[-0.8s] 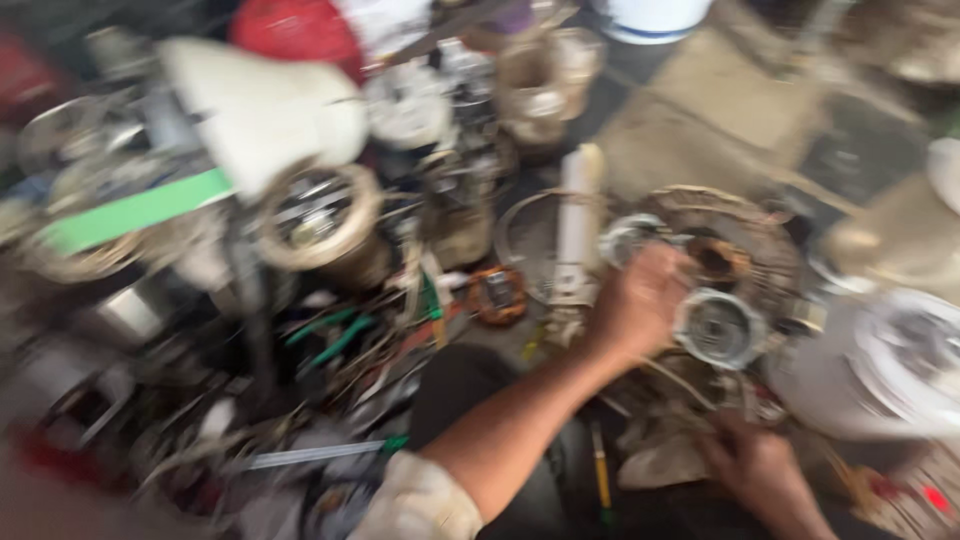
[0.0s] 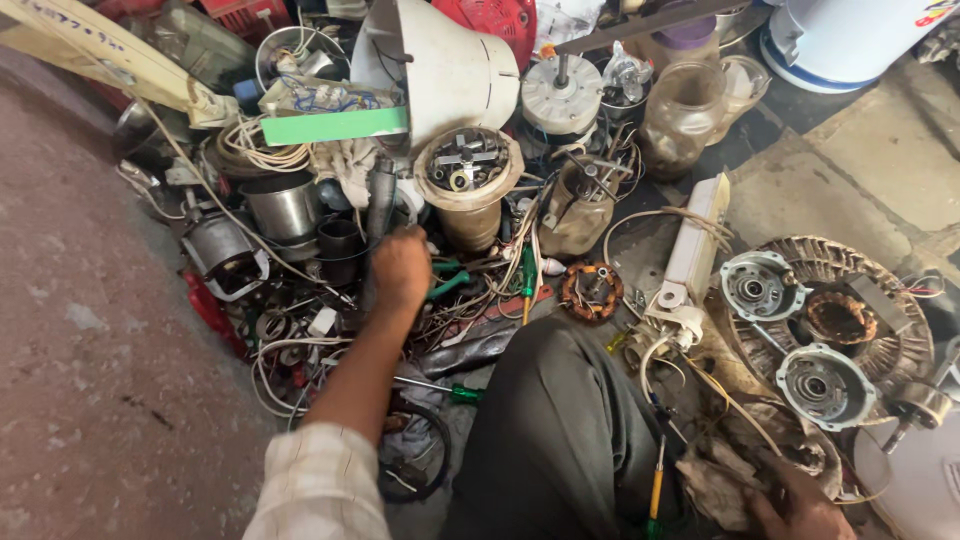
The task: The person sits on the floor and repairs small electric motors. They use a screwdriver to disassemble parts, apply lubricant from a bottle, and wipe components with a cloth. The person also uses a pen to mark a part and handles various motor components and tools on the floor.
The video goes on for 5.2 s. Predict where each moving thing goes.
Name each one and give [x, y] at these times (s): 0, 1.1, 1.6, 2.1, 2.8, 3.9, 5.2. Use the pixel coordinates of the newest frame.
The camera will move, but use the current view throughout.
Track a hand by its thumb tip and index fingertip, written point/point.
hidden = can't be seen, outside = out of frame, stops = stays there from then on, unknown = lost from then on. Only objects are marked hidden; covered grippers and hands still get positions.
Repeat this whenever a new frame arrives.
dark marker pen with blue tip: hidden hidden hidden [707, 460] [748, 481] [753, 473] [955, 449]
left hand: [421, 241]/[421, 239] [411, 211]/[394, 200] [657, 409]/[652, 399] [724, 461]/[730, 432] [752, 465]/[763, 451] [746, 404]/[753, 406] [728, 260]/[738, 257]
right hand: [747, 491]/[766, 449] [719, 482]/[737, 453] [731, 487]/[701, 464] [740, 533]/[715, 518] [759, 514]/[713, 496] [742, 492]/[733, 477] [928, 425]/[946, 417]

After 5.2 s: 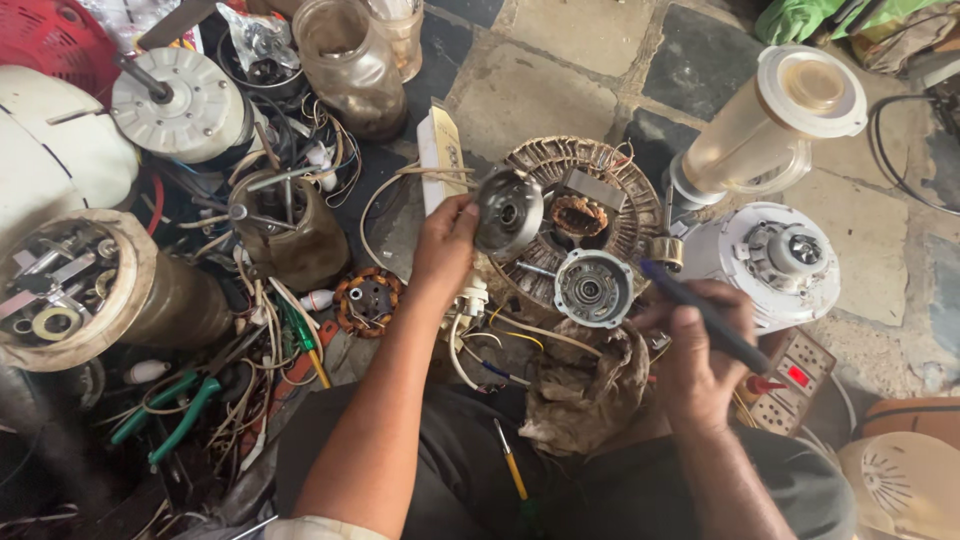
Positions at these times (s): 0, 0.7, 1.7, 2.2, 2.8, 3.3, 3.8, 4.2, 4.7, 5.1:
dark marker pen with blue tip: [710, 320] [599, 335] [597, 348] [589, 350] [583, 351] [581, 351] [589, 352] [586, 347] [604, 351] [608, 341]
silver motor end cover: [507, 212] [526, 228] [510, 251] [503, 254] stops
left hand: [475, 212]/[484, 201] [508, 224]/[515, 230] [509, 255]/[516, 210] [495, 259]/[509, 212] [491, 262]/[508, 213] [495, 258]/[507, 215] [491, 264]/[508, 215] [495, 257]/[508, 213] [495, 266]/[515, 214] [493, 260]/[516, 214]
right hand: [683, 312]/[693, 288] [573, 319]/[596, 290] [553, 316]/[571, 297] [543, 317]/[560, 304] [537, 321]/[553, 305] [536, 321]/[550, 306] [541, 318]/[556, 305] [540, 315]/[554, 301] [559, 315]/[575, 307] [563, 311]/[577, 300]

